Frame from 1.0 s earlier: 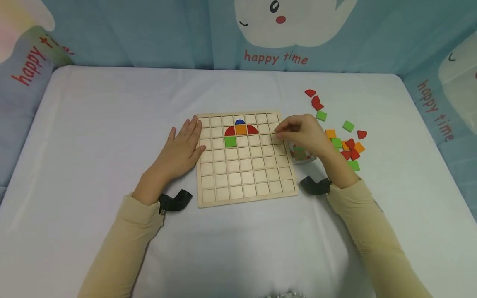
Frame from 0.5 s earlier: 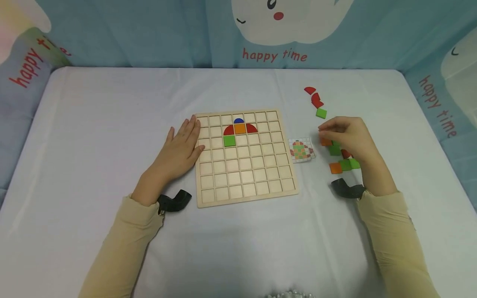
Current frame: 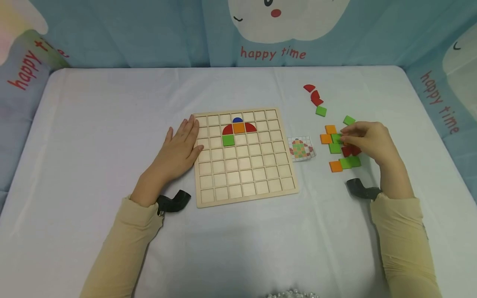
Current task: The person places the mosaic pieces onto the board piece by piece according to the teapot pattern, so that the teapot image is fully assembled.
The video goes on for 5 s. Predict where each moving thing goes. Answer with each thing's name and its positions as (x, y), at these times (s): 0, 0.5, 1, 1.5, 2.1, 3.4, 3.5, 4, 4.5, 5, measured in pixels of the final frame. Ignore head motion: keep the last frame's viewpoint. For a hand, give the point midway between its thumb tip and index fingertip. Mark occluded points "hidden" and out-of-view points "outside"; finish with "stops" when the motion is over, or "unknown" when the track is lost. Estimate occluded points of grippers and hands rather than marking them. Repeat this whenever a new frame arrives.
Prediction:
green square tile: (336, 138) (336, 138) (337, 138) (336, 136) (320, 132) (246, 135) (246, 135) (245, 135) (242, 139) (244, 140)
right hand: (337, 135) (337, 137) (336, 137) (336, 135) (321, 132) (244, 132) (244, 132) (244, 131) (242, 135) (243, 135)

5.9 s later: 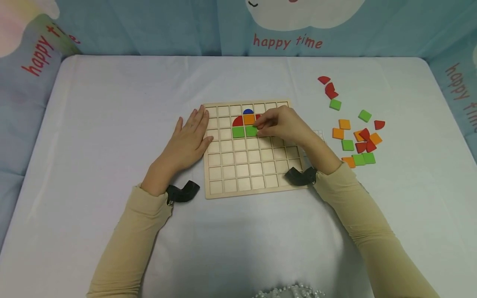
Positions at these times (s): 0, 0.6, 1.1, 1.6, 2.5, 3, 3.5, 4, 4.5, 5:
right hand: (252, 130) (277, 122) (259, 130) (318, 124) (346, 145) (346, 146) (346, 146) (347, 143) (349, 137) (348, 136)

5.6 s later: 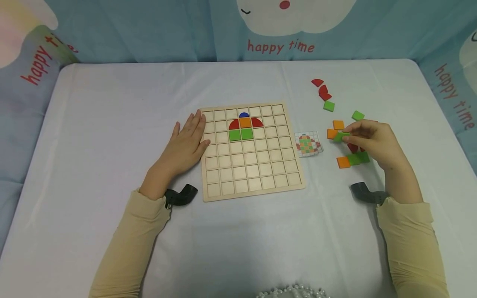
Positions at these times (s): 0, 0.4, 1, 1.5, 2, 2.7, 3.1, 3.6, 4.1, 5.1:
green square tile: (341, 137) (326, 124) (283, 121) (266, 139) (262, 137) (262, 135) stops
right hand: (342, 135) (326, 123) (282, 119) (266, 129) (261, 136) (262, 134) (261, 134) (260, 133) (261, 132) (336, 120)

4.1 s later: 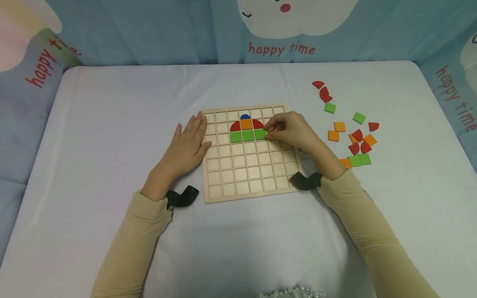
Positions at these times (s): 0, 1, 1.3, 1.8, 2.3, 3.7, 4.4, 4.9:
red quarter-circle tile: (357, 135) (357, 135) (357, 135) (357, 135) (359, 135) (356, 126) (349, 120) (340, 120)
right hand: (262, 133) (337, 121) (351, 119) (361, 126) (355, 130) (352, 125) (345, 119) (337, 120)

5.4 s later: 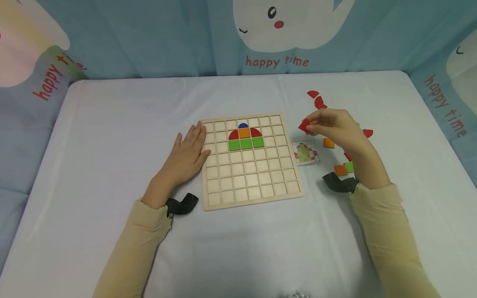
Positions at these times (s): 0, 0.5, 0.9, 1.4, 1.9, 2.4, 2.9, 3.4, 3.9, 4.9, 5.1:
red quarter-circle tile: (305, 126) (287, 124) (284, 127) (281, 129) (275, 137) (271, 140) stops
right hand: (304, 124) (287, 121) (282, 124) (278, 128) (271, 135) (269, 137) (271, 137) (315, 130) (351, 140) (352, 150) (352, 152)

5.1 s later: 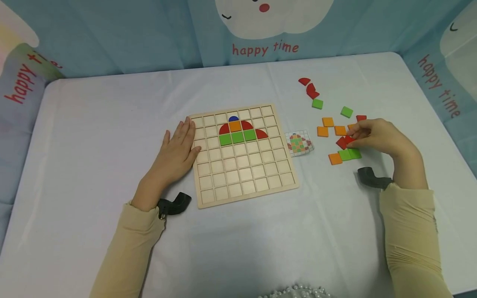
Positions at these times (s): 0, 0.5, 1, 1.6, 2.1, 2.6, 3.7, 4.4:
red quarter-circle tile: (350, 140) (350, 140) (350, 136) (355, 139) (348, 131) (320, 132) (278, 141) (275, 142)
right hand: (346, 140) (346, 140) (348, 134) (352, 137) (345, 130) (316, 129) (275, 139) (275, 140)

